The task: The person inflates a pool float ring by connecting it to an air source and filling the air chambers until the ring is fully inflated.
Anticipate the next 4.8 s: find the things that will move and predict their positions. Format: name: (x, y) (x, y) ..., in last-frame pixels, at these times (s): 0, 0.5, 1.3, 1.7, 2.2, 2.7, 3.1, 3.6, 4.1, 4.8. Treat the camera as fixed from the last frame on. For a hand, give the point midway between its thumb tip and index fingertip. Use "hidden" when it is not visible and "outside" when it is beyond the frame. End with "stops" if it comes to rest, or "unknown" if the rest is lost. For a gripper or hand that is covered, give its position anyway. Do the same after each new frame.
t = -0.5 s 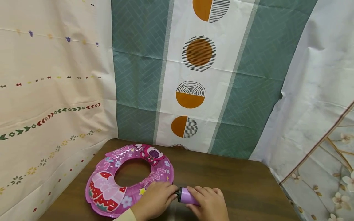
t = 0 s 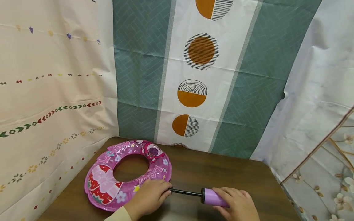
purple hand air pump with black nozzle: (211, 197) (198, 198) (209, 198) (204, 199) (195, 198) (209, 198) (197, 200) (194, 195) (210, 197) (193, 196)
left hand: (170, 192) (176, 196) (170, 194) (173, 196) (177, 198) (168, 194) (173, 198) (175, 195) (166, 193) (175, 195)
right hand: (212, 200) (195, 199) (209, 201) (202, 200) (189, 201) (211, 201) (197, 201) (190, 198) (213, 200) (188, 199)

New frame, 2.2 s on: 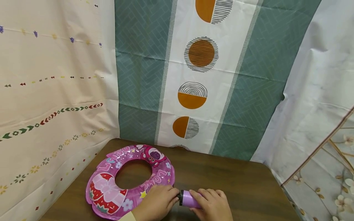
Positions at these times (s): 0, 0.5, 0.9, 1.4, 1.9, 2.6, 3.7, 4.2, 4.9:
pink inflatable swim ring: (131, 182) (125, 178) (127, 181) (128, 181) (123, 176) (128, 180) stops
purple hand air pump with black nozzle: (195, 200) (210, 199) (198, 201) (194, 196) (210, 198) (193, 197) (195, 199) (200, 199) (200, 198)
left hand: (177, 199) (168, 195) (174, 199) (176, 196) (166, 194) (176, 196) (175, 198) (174, 198) (173, 194)
right hand: (189, 202) (211, 202) (198, 203) (190, 199) (213, 201) (188, 200) (191, 201) (198, 202) (200, 200)

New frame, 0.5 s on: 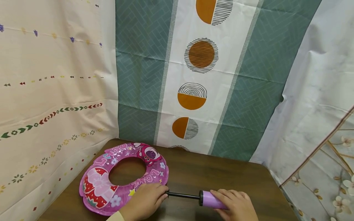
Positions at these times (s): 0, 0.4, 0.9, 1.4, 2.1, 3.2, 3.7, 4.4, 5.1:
purple hand air pump with black nozzle: (209, 200) (197, 201) (194, 197) (210, 199) (193, 197) (194, 199) (199, 199) stops
left hand: (167, 196) (173, 199) (175, 196) (166, 194) (175, 197) (175, 198) (174, 198) (172, 195) (176, 199)
right hand: (210, 203) (197, 203) (190, 200) (212, 202) (187, 201) (191, 202) (197, 202) (200, 201) (197, 204)

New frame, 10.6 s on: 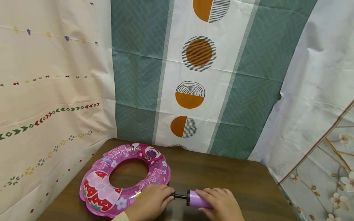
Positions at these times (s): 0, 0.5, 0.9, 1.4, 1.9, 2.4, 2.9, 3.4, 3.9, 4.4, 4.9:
pink inflatable swim ring: (126, 180) (122, 179) (126, 181) (124, 180) (121, 177) (126, 182) (127, 181) (133, 181) (136, 180) (137, 180) hidden
purple hand air pump with black nozzle: (199, 199) (206, 198) (194, 198) (197, 199) (209, 197) (193, 200) (193, 198) (203, 198) (206, 195) (208, 197) hidden
left hand: (173, 197) (169, 195) (176, 197) (170, 198) (167, 193) (175, 198) (176, 198) (171, 189) (165, 190) (166, 190) unknown
right hand: (196, 202) (204, 201) (187, 201) (192, 202) (206, 200) (184, 203) (182, 200) (183, 200) (189, 196) (190, 196) unknown

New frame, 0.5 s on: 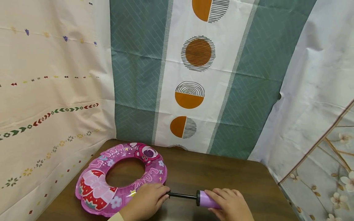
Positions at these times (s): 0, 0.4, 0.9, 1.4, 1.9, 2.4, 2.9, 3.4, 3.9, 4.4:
pink inflatable swim ring: (122, 180) (126, 182) (123, 181) (120, 178) (125, 183) (126, 181) (133, 182) (135, 181) (136, 180) hidden
purple hand air pump with black nozzle: (206, 199) (193, 198) (197, 199) (209, 197) (193, 201) (193, 199) (203, 199) (206, 195) (208, 198) hidden
left hand: (169, 196) (175, 198) (170, 198) (167, 194) (175, 199) (176, 199) (171, 190) (165, 190) (166, 191) unknown
right hand: (204, 202) (186, 201) (192, 202) (205, 200) (184, 203) (182, 201) (183, 200) (188, 196) (190, 197) unknown

